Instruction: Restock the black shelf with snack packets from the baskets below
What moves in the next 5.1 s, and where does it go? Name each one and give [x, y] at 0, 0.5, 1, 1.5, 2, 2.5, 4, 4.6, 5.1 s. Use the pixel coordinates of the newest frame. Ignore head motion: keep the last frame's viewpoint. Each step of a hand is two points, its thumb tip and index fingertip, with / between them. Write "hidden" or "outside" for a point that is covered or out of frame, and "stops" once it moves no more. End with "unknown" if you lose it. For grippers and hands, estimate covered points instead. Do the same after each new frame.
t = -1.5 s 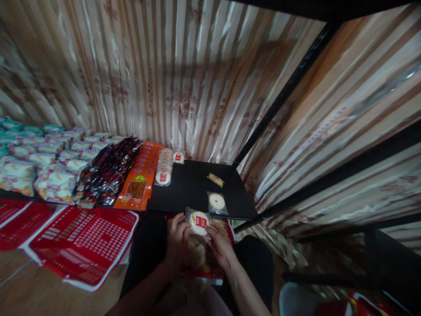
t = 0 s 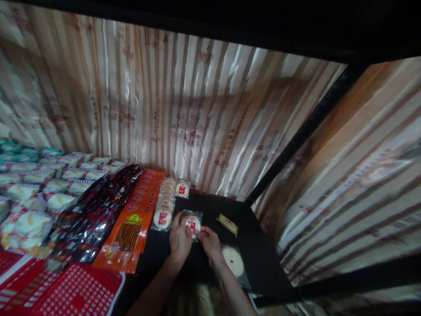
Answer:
round white cake packet with red label: [192, 225] [189, 205] [186, 195] [183, 192] stops
left hand: [185, 228]/[188, 216] [187, 213]/[190, 205] [191, 206]/[189, 200] [189, 203]/[187, 199] [188, 203]/[187, 199] [191, 212]/[192, 206] outside outside outside
right hand: [196, 231]/[197, 231] [192, 209]/[192, 210] [190, 200]/[189, 200] [188, 198]/[187, 198] [188, 198]/[189, 198] [192, 206]/[192, 205] outside unknown

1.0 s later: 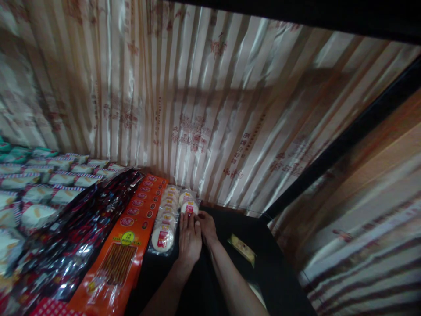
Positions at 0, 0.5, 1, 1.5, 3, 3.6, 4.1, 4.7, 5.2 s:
round white cake packet with red label: hidden hidden hidden hidden hidden outside outside outside [197, 279]
left hand: [196, 223]/[193, 215] [194, 220]/[191, 213] [193, 219]/[191, 213] [197, 232]/[197, 224] outside outside outside outside [186, 283]/[195, 271]
right hand: [194, 214]/[194, 215] [192, 212]/[192, 212] [192, 211]/[194, 212] [198, 223]/[197, 221] outside unknown

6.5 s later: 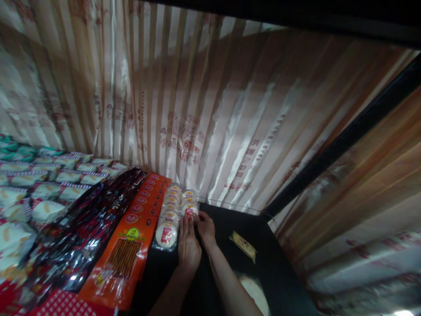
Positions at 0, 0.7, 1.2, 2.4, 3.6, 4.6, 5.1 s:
round white cake packet with red label: hidden hidden hidden hidden outside [198, 255] [193, 229]
left hand: [190, 236]/[190, 219] [189, 235]/[191, 219] [194, 278]/[202, 260] outside outside [188, 262]/[185, 246] [189, 256]/[192, 234]
right hand: [194, 214]/[194, 214] [196, 218]/[199, 214] [202, 266]/[195, 258] outside outside [206, 256]/[205, 249] [199, 227]/[198, 225]

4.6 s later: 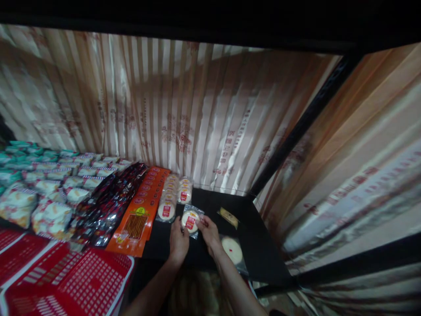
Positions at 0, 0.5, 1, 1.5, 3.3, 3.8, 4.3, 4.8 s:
round white cake packet with red label: [191, 221] [188, 206] [186, 201] stops
round white cake packet with red label: hidden hidden hidden hidden [212, 304] [204, 294] [198, 297] [195, 251]
left hand: [184, 228]/[182, 218] [186, 225]/[188, 210] [186, 223]/[187, 209] [187, 231]/[190, 218] [200, 304]/[205, 295] [196, 294]/[200, 285] [197, 285]/[197, 277] [187, 250]/[186, 239]
right hand: [196, 221]/[197, 218] [192, 204]/[192, 203] [191, 201]/[190, 199] [195, 211]/[196, 208] [216, 304]/[214, 295] [214, 303]/[212, 274] [203, 296]/[199, 271] [198, 250]/[198, 246]

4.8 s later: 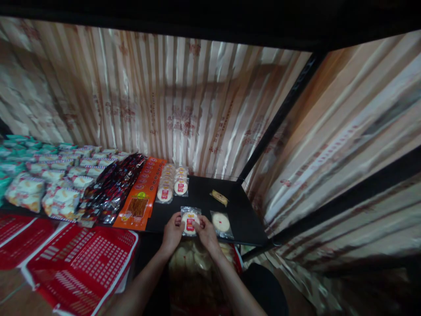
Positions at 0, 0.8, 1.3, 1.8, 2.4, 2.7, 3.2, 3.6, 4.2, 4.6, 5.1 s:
round white cake packet with red label: [191, 222] [184, 194] stops
round white cake packet with red label: hidden hidden hidden hidden hidden hidden hidden hidden [200, 256] [192, 235] [185, 210]
left hand: [184, 222]/[183, 214] [181, 208]/[183, 197] [180, 209]/[183, 198] [180, 212]/[184, 202] [196, 266]/[199, 258] [200, 265]/[201, 248] [198, 255]/[201, 256] [197, 254]/[199, 255] [195, 240]/[196, 241] [189, 234]/[189, 230] [179, 210]/[178, 203]
right hand: [193, 221]/[193, 219] [188, 195]/[187, 193] [186, 193]/[188, 188] [189, 199]/[191, 192] [207, 257]/[203, 249] [211, 262]/[208, 249] [211, 256]/[206, 248] [206, 260]/[201, 249] [206, 250]/[203, 246] [199, 232]/[195, 231] [190, 210]/[189, 207]

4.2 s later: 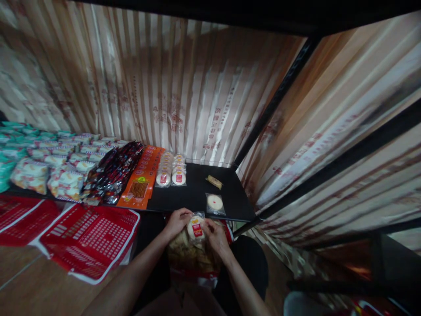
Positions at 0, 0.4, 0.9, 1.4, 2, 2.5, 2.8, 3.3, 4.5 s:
round white cake packet with red label: [196, 228] [189, 212] [183, 192] [181, 184] stops
left hand: [192, 216]/[193, 217] [186, 211]/[186, 208] [177, 191]/[177, 186] [176, 190]/[174, 180] [174, 191]/[177, 182] [177, 195]/[181, 188] [195, 227]/[199, 227] [202, 238]/[208, 231] [186, 222]/[190, 220]
right hand: [202, 223]/[199, 221] [195, 208]/[192, 209] [188, 191]/[187, 190] [185, 183]/[184, 182] [185, 182]/[186, 180] [189, 187]/[190, 184] [202, 221]/[198, 219] unknown

